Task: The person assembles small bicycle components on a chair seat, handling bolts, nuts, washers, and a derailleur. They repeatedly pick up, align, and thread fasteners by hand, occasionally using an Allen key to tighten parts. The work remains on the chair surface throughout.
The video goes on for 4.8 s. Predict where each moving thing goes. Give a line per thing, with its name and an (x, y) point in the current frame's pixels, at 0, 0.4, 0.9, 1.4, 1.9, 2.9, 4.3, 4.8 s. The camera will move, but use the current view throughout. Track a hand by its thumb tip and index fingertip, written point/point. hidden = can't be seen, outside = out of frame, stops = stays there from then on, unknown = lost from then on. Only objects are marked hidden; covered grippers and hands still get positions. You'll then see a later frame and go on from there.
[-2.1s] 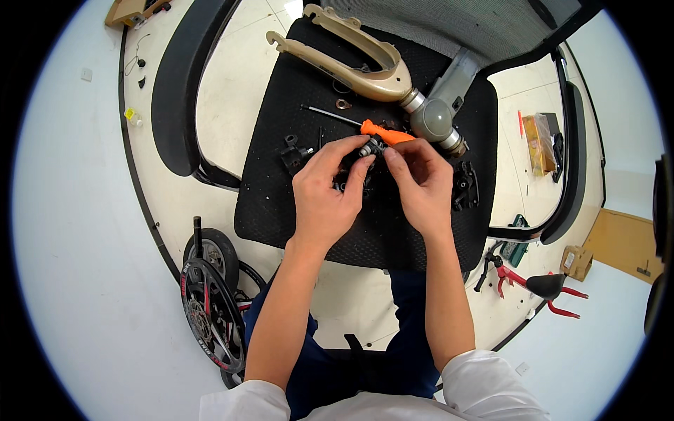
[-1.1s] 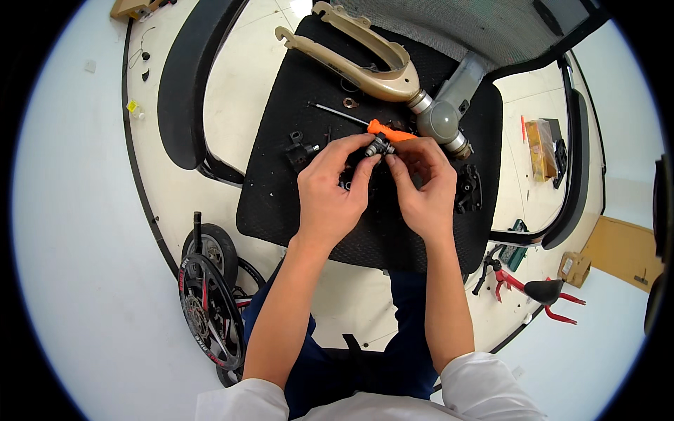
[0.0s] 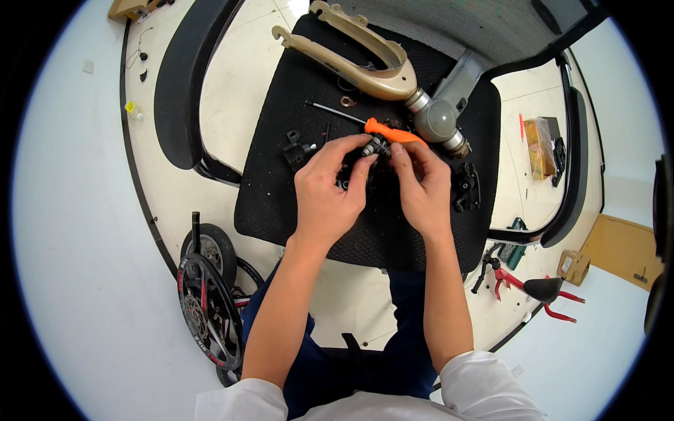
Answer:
black brake caliper: (363, 159) (364, 160) (362, 159) (361, 160) (358, 158) (317, 158) (289, 160) (290, 167)
thin black Allen key: hidden hidden hidden hidden hidden hidden (329, 141) (397, 148)
left hand: (363, 158)/(364, 138) (363, 157)/(364, 139) (362, 157)/(363, 138) (360, 157)/(360, 138) (358, 156)/(358, 138) (292, 130)/(302, 122) (269, 132)/(291, 115) (275, 128)/(299, 124)
right hand: (391, 155)/(391, 152) (390, 156)/(390, 155) (387, 157)/(391, 157) (383, 161)/(386, 156) (381, 159)/(386, 150) (416, 169)/(426, 170) (330, 152)/(339, 144) (399, 119)/(393, 119)

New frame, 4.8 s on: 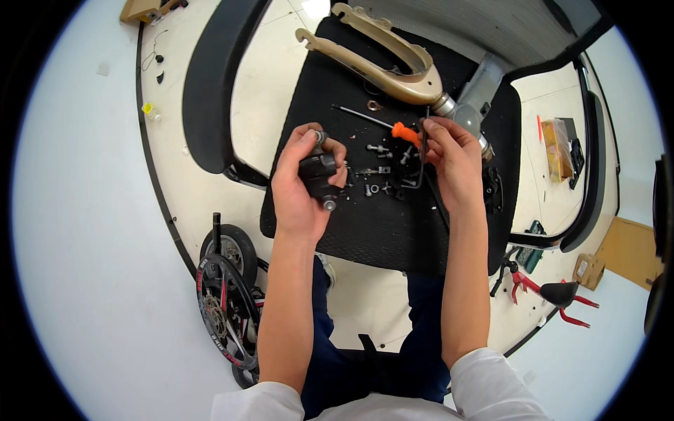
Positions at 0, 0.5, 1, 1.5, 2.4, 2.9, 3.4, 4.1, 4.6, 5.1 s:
black brake caliper: (319, 172) (413, 206) (433, 211) (383, 182) (397, 190) (397, 199) (403, 220) (417, 265) hidden hidden
large black Allen key: (438, 203) (438, 203) (438, 203) (438, 203) (446, 166) (425, 176) (425, 203) (443, 252) (436, 231) (429, 214)
thin black Allen key: (423, 153) hidden hidden hidden (389, 148) stops
silver bolt with washers: (319, 137) (423, 182) (443, 192) (388, 154) (406, 163) (408, 176) (416, 199) hidden hidden (418, 183)
left hand: (304, 133)/(328, 128) (416, 169)/(423, 181) (438, 180)/(438, 190) (381, 145)/(391, 152) (396, 154)/(410, 161) (397, 164)/(409, 177) (408, 185)/(416, 206) (437, 233)/(438, 261) (399, 170)/(399, 177) (400, 162)/(403, 176)
right hand: (425, 123)/(419, 123) (486, 127)/(474, 139) (486, 132)/(475, 150) (458, 126)/(449, 133) (444, 171)/(437, 177) (427, 184)/(430, 181) (433, 210)/(436, 199) (451, 254)/(442, 209) (425, 237)/(398, 212) (426, 247)/(449, 196)

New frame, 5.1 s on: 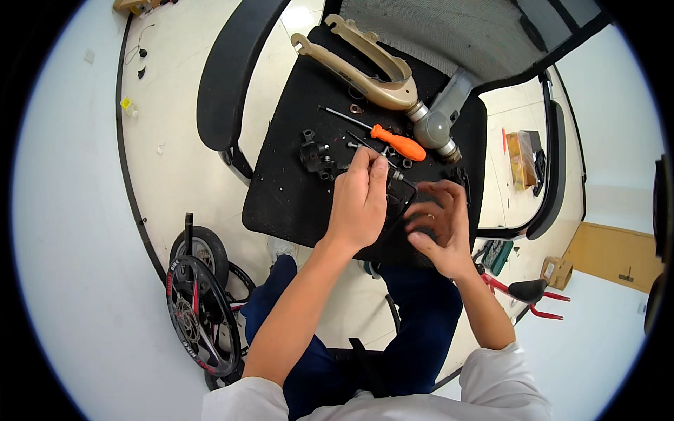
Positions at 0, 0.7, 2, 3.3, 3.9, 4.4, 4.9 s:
black brake caliper: hidden hidden hidden (411, 295) (408, 193) (409, 190) (395, 185)
large black Allen key: (406, 203) (438, 163) (419, 196) (439, 330) (448, 195) (425, 170) hidden
silver bolt with washers: (396, 177) (397, 186) (408, 186) hidden (421, 175) (416, 184) (399, 173)
left hand: (380, 157)/(381, 171) (385, 165)/(384, 180) (396, 172)/(391, 173) (409, 270)/(413, 274) (414, 158)/(415, 173) (407, 164)/(403, 169) (391, 154)/(387, 166)
right hand: (404, 236)/(423, 188) (433, 142)/(418, 126) (422, 201)/(426, 226) (443, 308)/(435, 307) (446, 207)/(451, 191) (439, 171)/(432, 159) (404, 181)/(399, 176)

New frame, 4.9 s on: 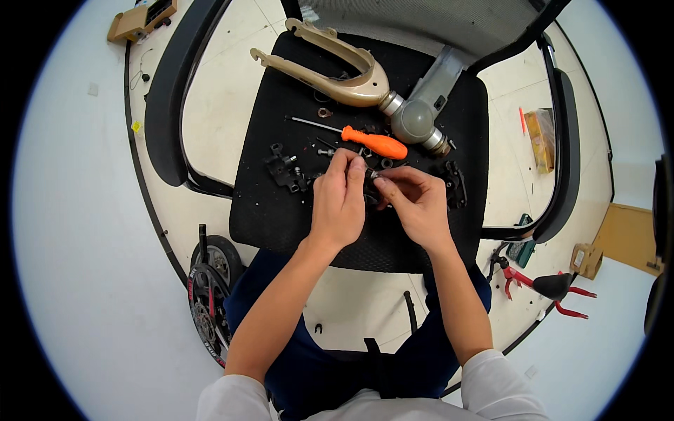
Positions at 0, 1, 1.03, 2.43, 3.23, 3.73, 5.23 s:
left hand: (359, 157)/(362, 169) (362, 156)/(362, 169) (360, 156)/(361, 170) (357, 161)/(356, 168) (357, 157)/(357, 168) (360, 161)/(360, 170) (366, 170)/(367, 171)

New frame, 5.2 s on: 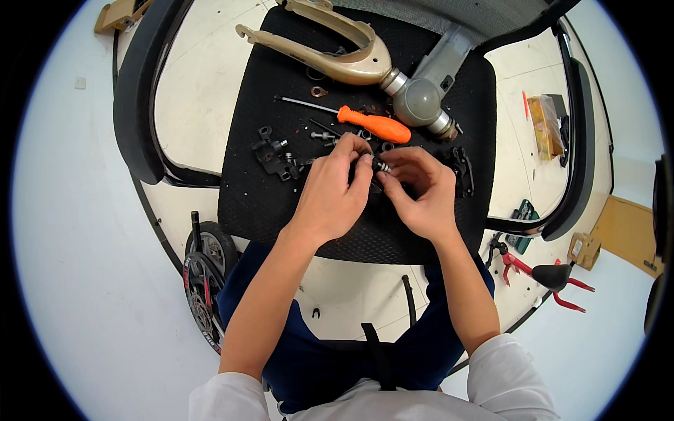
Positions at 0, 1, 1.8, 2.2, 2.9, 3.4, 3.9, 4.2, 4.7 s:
black brake caliper: (372, 177) (367, 178) (367, 178) (372, 186) (381, 188) (350, 150) (365, 146) (361, 147) (397, 160)
silver bolt with washers: (383, 167) (382, 160) (392, 159) (407, 175) hidden hidden hidden hidden hidden
left hand: (365, 156)/(366, 156) (364, 157)/(364, 151) (359, 156)/(361, 152) (366, 171)/(370, 159) (369, 179)/(374, 150) (326, 128)/(328, 111) (345, 134)/(341, 109) (341, 134)/(337, 110) (374, 164)/(374, 143)
right hand: (382, 175)/(385, 162) (391, 163)/(384, 173) (398, 159)/(394, 152) (380, 168)/(379, 160) (393, 168)/(380, 166) (397, 163)/(393, 146) (383, 160)/(386, 169) (380, 167)/(385, 173) (397, 156)/(391, 181)

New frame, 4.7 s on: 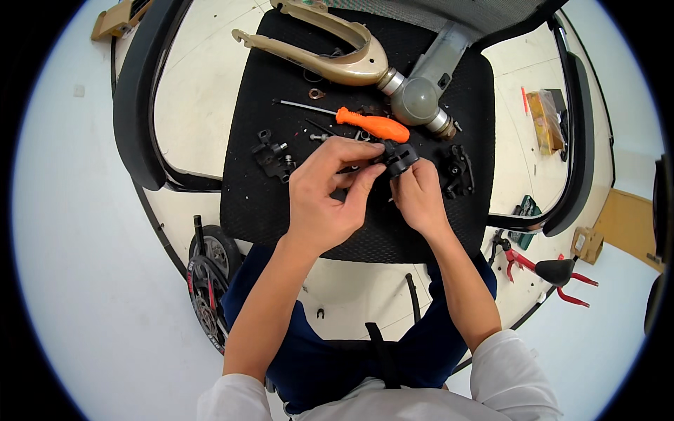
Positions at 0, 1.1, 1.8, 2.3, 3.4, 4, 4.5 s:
black brake caliper: (396, 160) (290, 151) (321, 144) (343, 153) (336, 160) (333, 172) (303, 163)
large black Allen key: hidden hidden (390, 151) (381, 166) (367, 180) (364, 193) (382, 181)
left hand: (373, 164)/(373, 143) (275, 116)/(311, 105) (290, 110)/(318, 111) (321, 109)/(336, 107) (311, 113)/(327, 124) (313, 122)/(331, 135) (243, 127)/(303, 137)
right hand: (396, 155)/(391, 180) (372, 189)/(367, 174) (399, 153)/(396, 147) (378, 177)/(379, 171) (358, 186)/(359, 171) (357, 198)/(362, 188) (397, 160)/(390, 178)

